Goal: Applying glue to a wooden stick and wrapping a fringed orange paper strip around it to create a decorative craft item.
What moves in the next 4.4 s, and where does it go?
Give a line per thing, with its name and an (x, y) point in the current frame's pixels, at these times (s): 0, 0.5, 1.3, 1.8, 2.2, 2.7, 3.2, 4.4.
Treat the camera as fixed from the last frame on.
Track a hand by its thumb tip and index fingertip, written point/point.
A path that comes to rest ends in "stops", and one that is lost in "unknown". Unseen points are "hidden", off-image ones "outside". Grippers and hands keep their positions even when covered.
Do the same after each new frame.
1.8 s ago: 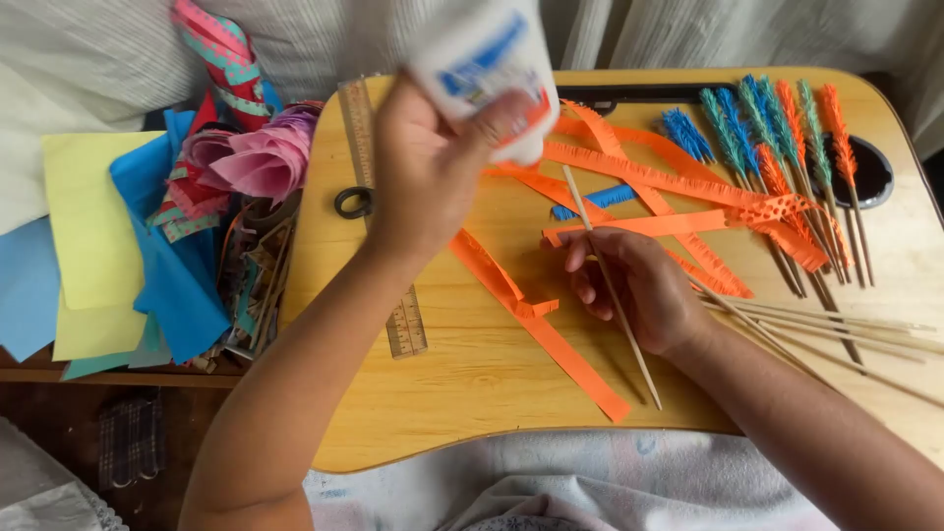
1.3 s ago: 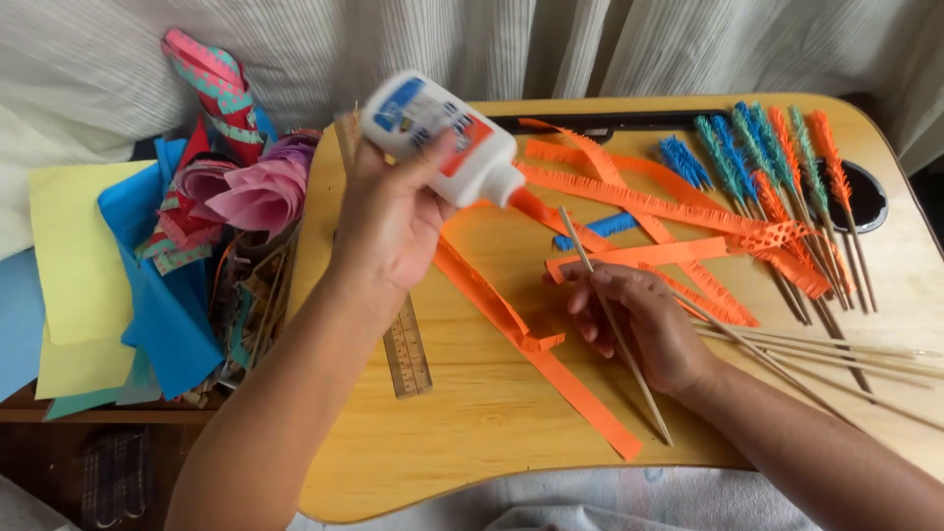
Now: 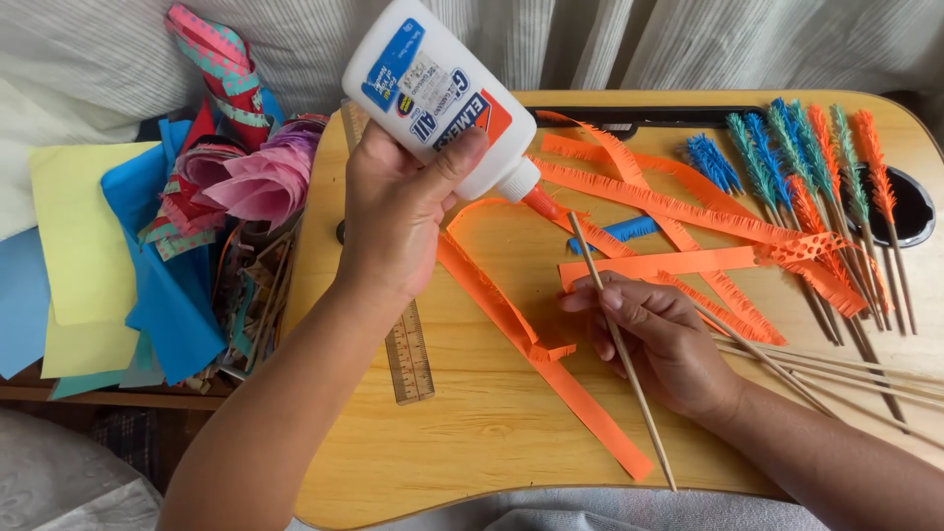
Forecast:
white glue bottle with orange cap: (445, 106) (493, 80) (492, 67) (501, 79) (495, 86) (493, 89) (520, 116) (477, 72)
left hand: (475, 143)/(452, 108) (530, 111)/(505, 85) (535, 125)/(502, 73) (541, 128)/(512, 86) (523, 115)/(497, 85) (518, 112)/(503, 86) (528, 124)/(517, 106) (522, 119)/(498, 88)

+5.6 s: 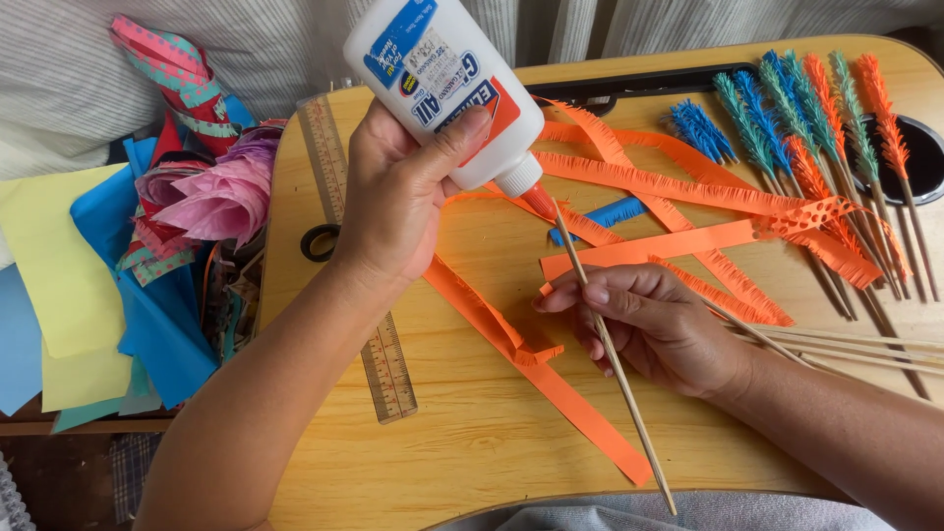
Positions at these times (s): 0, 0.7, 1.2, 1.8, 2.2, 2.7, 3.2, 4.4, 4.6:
white glue bottle with orange cap: (447, 91) (479, 128) (598, 254) (583, 226) (540, 246) stops
plain wooden stick: (614, 358) (611, 351) (626, 295) (618, 290) (588, 301) (586, 296) stops
left hand: (481, 120)/(464, 94) (477, 120)/(493, 109) (556, 203)/(574, 230) (550, 175)/(546, 205) (575, 216)/(540, 183) (558, 205)/(532, 205) (563, 214)/(526, 210) (554, 192)/(543, 156) (548, 185)/(550, 169)
right hand: (591, 295)/(557, 302) (593, 290)/(553, 297) (621, 280)/(627, 259) (589, 259)/(602, 223) (539, 271)/(549, 231) (539, 265)/(543, 230) stops

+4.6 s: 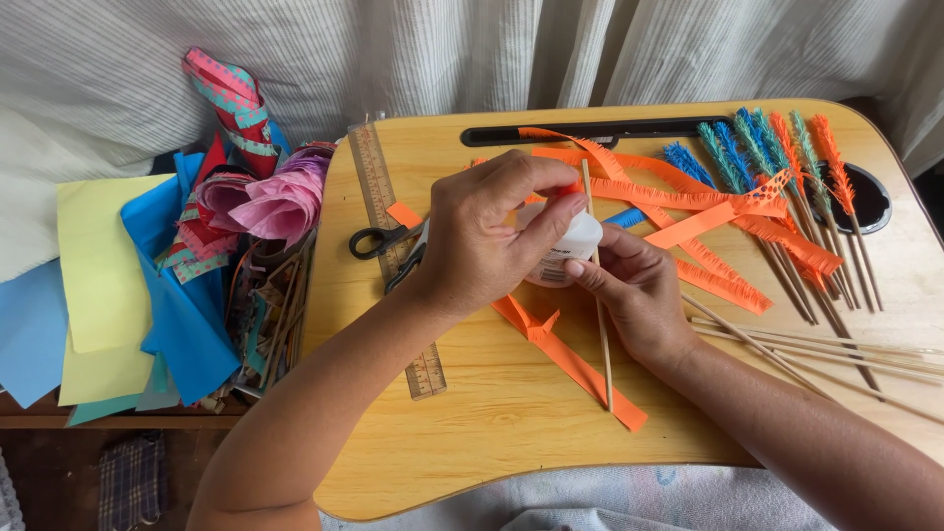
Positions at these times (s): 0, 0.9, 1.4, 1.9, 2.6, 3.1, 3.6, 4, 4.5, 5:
white glue bottle with orange cap: (561, 242) (554, 242) (556, 246) (554, 247) (550, 239) (555, 246) (555, 249) (588, 216) (411, 111) (433, 103)
plain wooden stick: (597, 286) (597, 288) (599, 291) (597, 290) (596, 289) (600, 294) (602, 299) (621, 275) (630, 266) (623, 274)
left hand: (578, 190)/(581, 177) (544, 178)/(550, 194) (542, 177)/(547, 181) (516, 169)/(549, 179) (538, 157)/(535, 187) (568, 199)/(591, 195) (582, 194)/(597, 199) (572, 290)/(569, 246) (363, 75)/(380, 27) (443, 81)/(429, 58)
right hand: (557, 260)/(558, 236) (567, 266)/(561, 231) (568, 268)/(564, 233) (567, 268)/(564, 237) (565, 266)/(562, 233) (567, 270)/(563, 234) (562, 265)/(565, 240) (599, 241)/(598, 218) (614, 228)/(594, 216) (601, 243)/(586, 228)

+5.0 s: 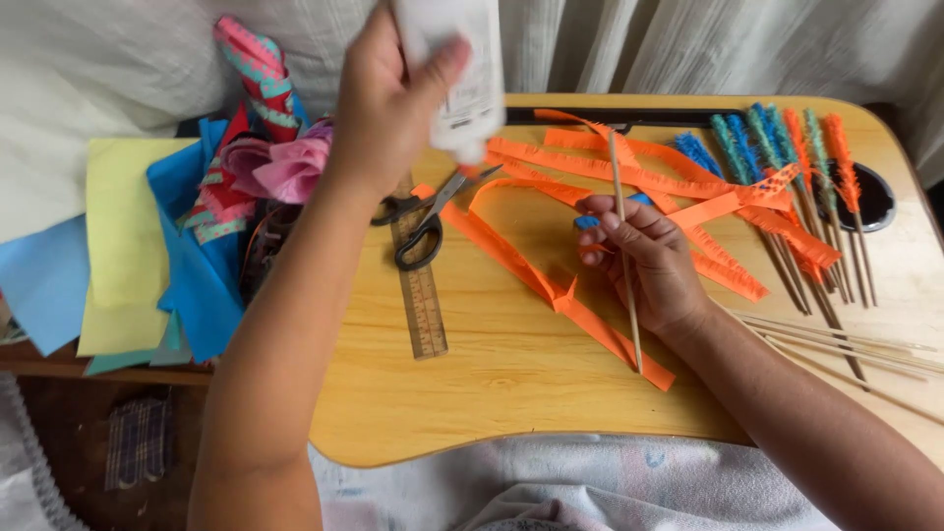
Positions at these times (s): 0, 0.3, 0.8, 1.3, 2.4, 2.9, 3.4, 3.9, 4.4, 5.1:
white glue bottle with orange cap: (454, 66) (534, 90) (571, 152) (567, 145) (631, 191) (620, 245) (655, 201) (653, 234) (633, 200) (494, 61)
plain wooden stick: (625, 252) (623, 253) (619, 308) (632, 296) (718, 249) (746, 236) (781, 269) (823, 270) (809, 248) (633, 304)
left hand: (465, 44)/(453, 24) (530, 66)/(534, 52) (580, 123)/(560, 119) (567, 126)/(546, 102) (592, 193)/(616, 162) (596, 298)/(621, 259) (602, 194)/(642, 152) (635, 272)/(656, 231) (601, 238)/(628, 182) (452, 37)/(473, 35)
right hand: (606, 220)/(593, 206) (606, 222)/(588, 212) (610, 224)/(595, 252) (634, 215)/(589, 239) (685, 195)/(697, 173) (693, 206)/(689, 189) (711, 234)/(742, 192) (740, 248)/(741, 209) (735, 221)/(755, 183) (607, 226)/(594, 208)

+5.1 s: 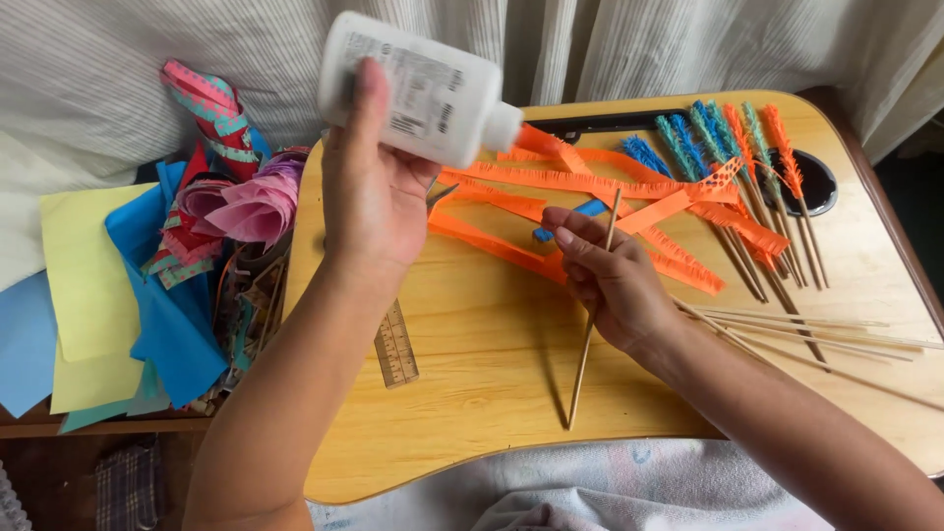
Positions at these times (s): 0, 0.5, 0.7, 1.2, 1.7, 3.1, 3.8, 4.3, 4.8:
white glue bottle with orange cap: (417, 94) (439, 92) (442, 97) (450, 95) (420, 104) (459, 135) (469, 141) (453, 130) (473, 140)
plain wooden stick: (593, 310) (577, 316) (570, 318) (555, 318) (567, 339) (581, 348) (582, 352) (578, 347) (574, 354)
left hand: (367, 78)/(397, 69) (474, 129)/(430, 92) (473, 129)/(453, 99) (477, 132)/(454, 107) (438, 109)/(441, 111) (485, 138)/(462, 116) (497, 148)/(481, 125) (483, 137)/(462, 118) (503, 154)/(483, 131)
right hand: (560, 236)/(547, 218) (567, 253)/(513, 237) (558, 244)/(511, 247) (537, 266)/(511, 251) (541, 286)/(508, 274) (548, 293)/(509, 291) (548, 292)/(509, 289) (547, 294)/(510, 292) (552, 287)/(508, 287)

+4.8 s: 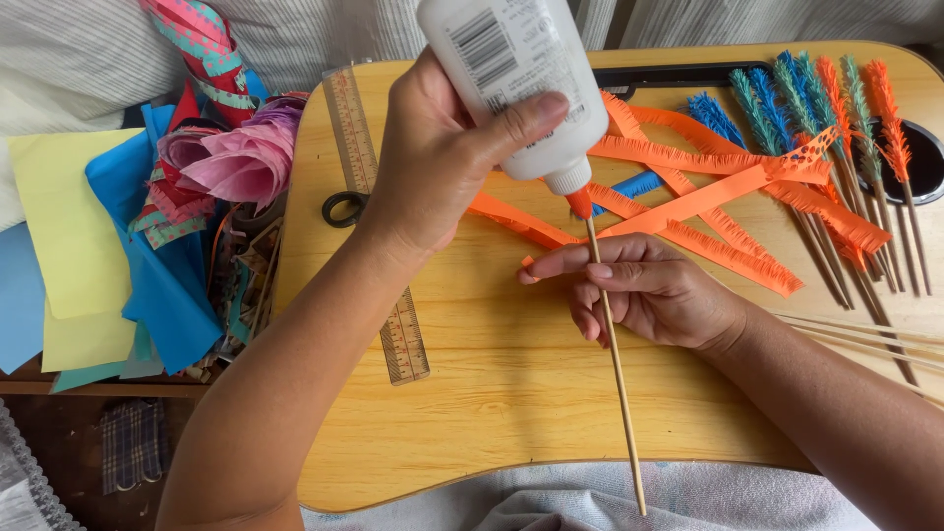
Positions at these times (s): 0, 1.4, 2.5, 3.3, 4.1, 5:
white glue bottle with orange cap: (516, 81) (471, 24) (578, 43) (451, 37) (390, 44) (393, 54)
plain wooden stick: (615, 358) (610, 352) (610, 346) (612, 350) (603, 341) (611, 128)
left hand: (558, 103)/(530, 70) (526, 73)/(503, 32) (619, 98)/(574, 37) (459, 21)/(453, 51) (400, 87)/(415, 79) (589, 217)/(601, 218)
right hand: (594, 277)/(538, 272) (592, 289)/(540, 275) (583, 287)/(541, 260) (582, 290)/(546, 264) (585, 288)/(544, 262) (689, 198)/(675, 178)

